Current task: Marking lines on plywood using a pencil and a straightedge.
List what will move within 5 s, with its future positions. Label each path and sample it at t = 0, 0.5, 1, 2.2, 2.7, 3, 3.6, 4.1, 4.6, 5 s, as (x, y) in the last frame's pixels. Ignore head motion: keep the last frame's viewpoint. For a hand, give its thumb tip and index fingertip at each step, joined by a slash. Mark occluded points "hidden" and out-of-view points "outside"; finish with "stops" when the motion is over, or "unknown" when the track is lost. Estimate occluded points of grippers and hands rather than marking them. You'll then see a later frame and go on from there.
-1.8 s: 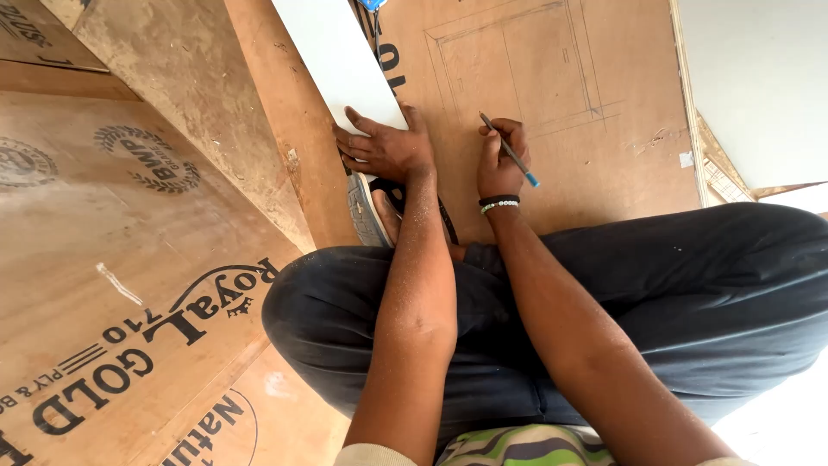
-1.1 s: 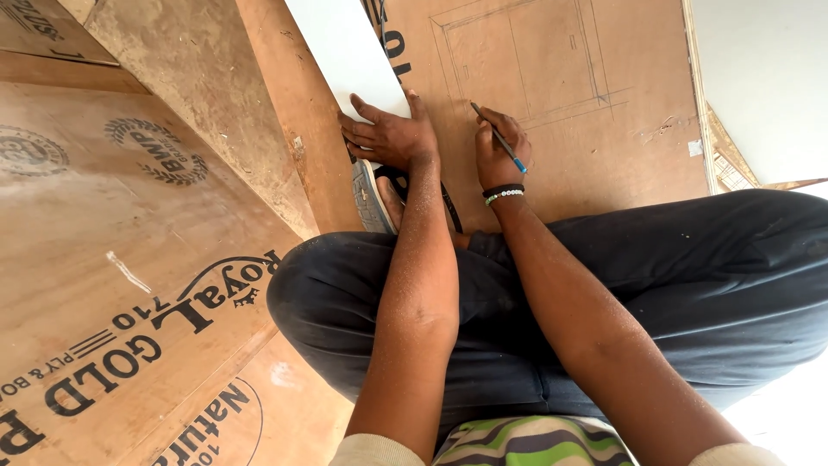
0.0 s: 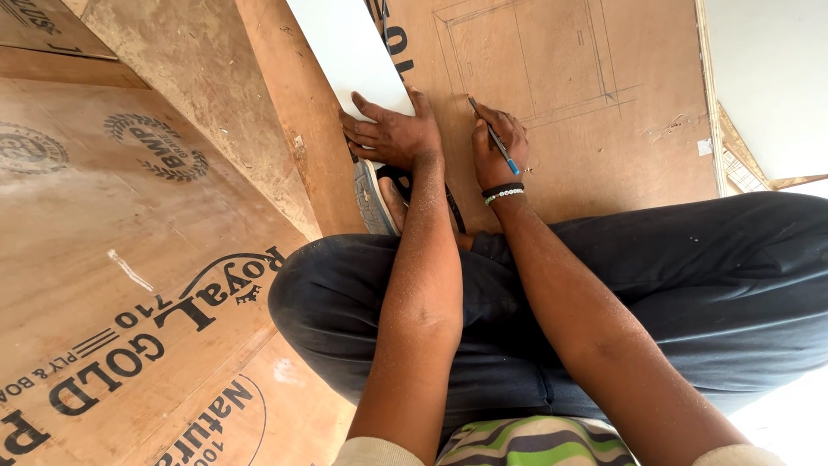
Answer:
dark pencil with blue end: (494, 136) (494, 134) (495, 135) (512, 130) (517, 130) (524, 128) (542, 125) (606, 101) (565, 118) (565, 116)
right hand: (482, 123)/(480, 109) (483, 122)/(481, 106) (484, 122)/(482, 105) (502, 116)/(501, 101) (508, 116)/(506, 100) (518, 113)/(515, 99) (539, 110)/(534, 96) (603, 80)/(597, 69) (557, 103)/(551, 97) (556, 103)/(549, 96)

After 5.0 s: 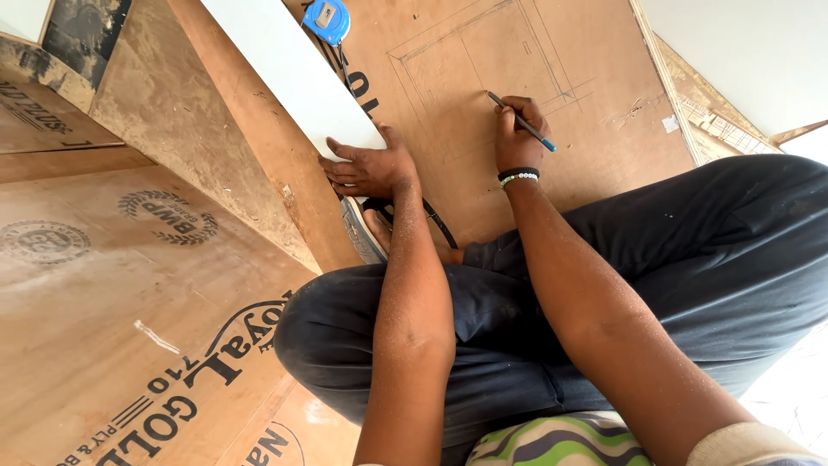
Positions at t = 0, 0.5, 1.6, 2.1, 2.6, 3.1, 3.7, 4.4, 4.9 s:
dark pencil with blue end: (521, 120) (526, 121) (560, 101) (565, 98) (573, 111) (468, 160) (518, 126) (513, 110) (511, 110)
right hand: (510, 110)/(502, 105) (516, 108)/(507, 104) (554, 88)/(546, 80) (559, 83)/(553, 76) (558, 84)/(548, 79) (454, 149)/(455, 140) (499, 109)/(486, 107) (481, 109)/(478, 111) (479, 108)/(478, 110)

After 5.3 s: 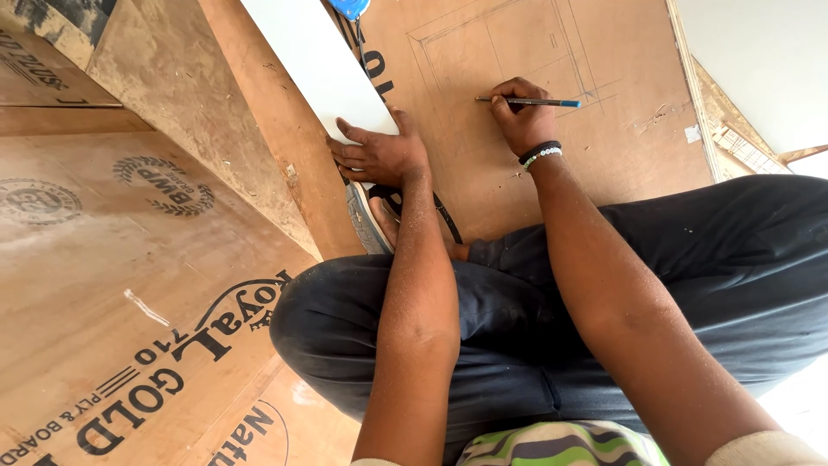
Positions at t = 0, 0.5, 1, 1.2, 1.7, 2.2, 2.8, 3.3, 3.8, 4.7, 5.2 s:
dark pencil with blue end: (529, 101) (531, 103) (643, 25) outside (605, 59) (599, 64) (598, 62) (598, 61) (601, 60) (688, 49) (750, 42)
right hand: (497, 98)/(495, 99) (498, 100)/(497, 100) (597, 4)/(587, 34) outside/(614, 9) (564, 72)/(554, 69) (559, 76)/(550, 71) (559, 74)/(550, 70) (558, 71)/(550, 69) (561, 73)/(553, 71) outside (701, 46)/(681, 49)

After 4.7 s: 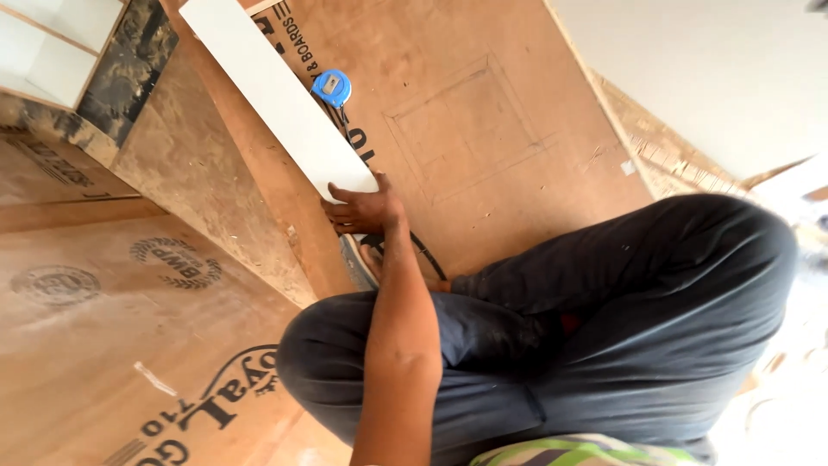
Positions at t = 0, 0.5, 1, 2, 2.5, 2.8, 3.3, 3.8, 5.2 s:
dark pencil with blue end: (597, 107) (642, 98) (572, 128) (570, 132) (628, 102) (601, 119) (565, 142) (554, 145) (552, 146)
left hand: (376, 171)/(326, 185) (369, 179)/(316, 191) (377, 169)/(326, 178) (381, 163)/(332, 168) (389, 156)/(339, 164) (384, 159)/(332, 170) (390, 164)/(337, 180) stops
right hand: outside (604, 104)/(592, 107) (550, 125)/(539, 110) (548, 126)/(538, 117) (624, 92)/(594, 95) unknown

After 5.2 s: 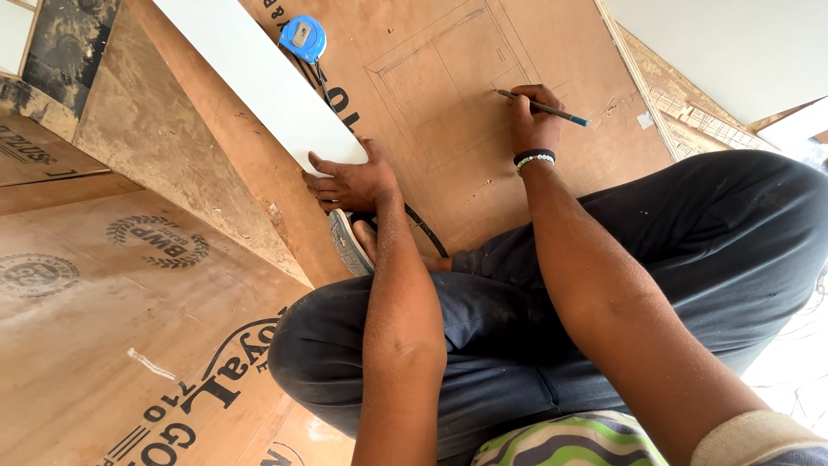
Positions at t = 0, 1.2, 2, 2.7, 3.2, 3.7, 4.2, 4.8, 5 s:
dark pencil with blue end: (542, 107) (549, 108) (553, 105) (520, 124) (534, 110) (532, 112) (524, 119) (513, 126) (514, 125)
right hand: (523, 98)/(514, 95) (534, 95)/(525, 91) (540, 90)/(533, 86) (501, 112)/(493, 109) (517, 99)/(509, 92) (513, 100)/(506, 93) (506, 107)/(495, 103) (493, 117)/(486, 115) (492, 117)/(486, 114)

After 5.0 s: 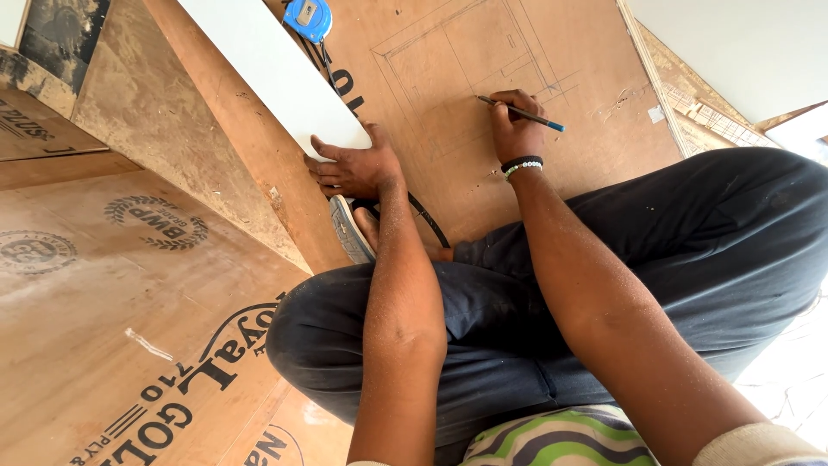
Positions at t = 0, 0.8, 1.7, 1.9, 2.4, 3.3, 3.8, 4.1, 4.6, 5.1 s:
dark pencil with blue end: (521, 113) (536, 107) (540, 104) (539, 102) (539, 105) (530, 107) (531, 105) (534, 105) (569, 84) (560, 85)
right hand: (499, 104)/(493, 101) (517, 96)/(510, 92) (523, 91)/(515, 86) (522, 88)/(515, 81) (521, 95)/(510, 89) (510, 95)/(502, 90) (510, 94)/(503, 90) (513, 93)/(506, 88) (547, 70)/(537, 67) (541, 74)/(534, 69)

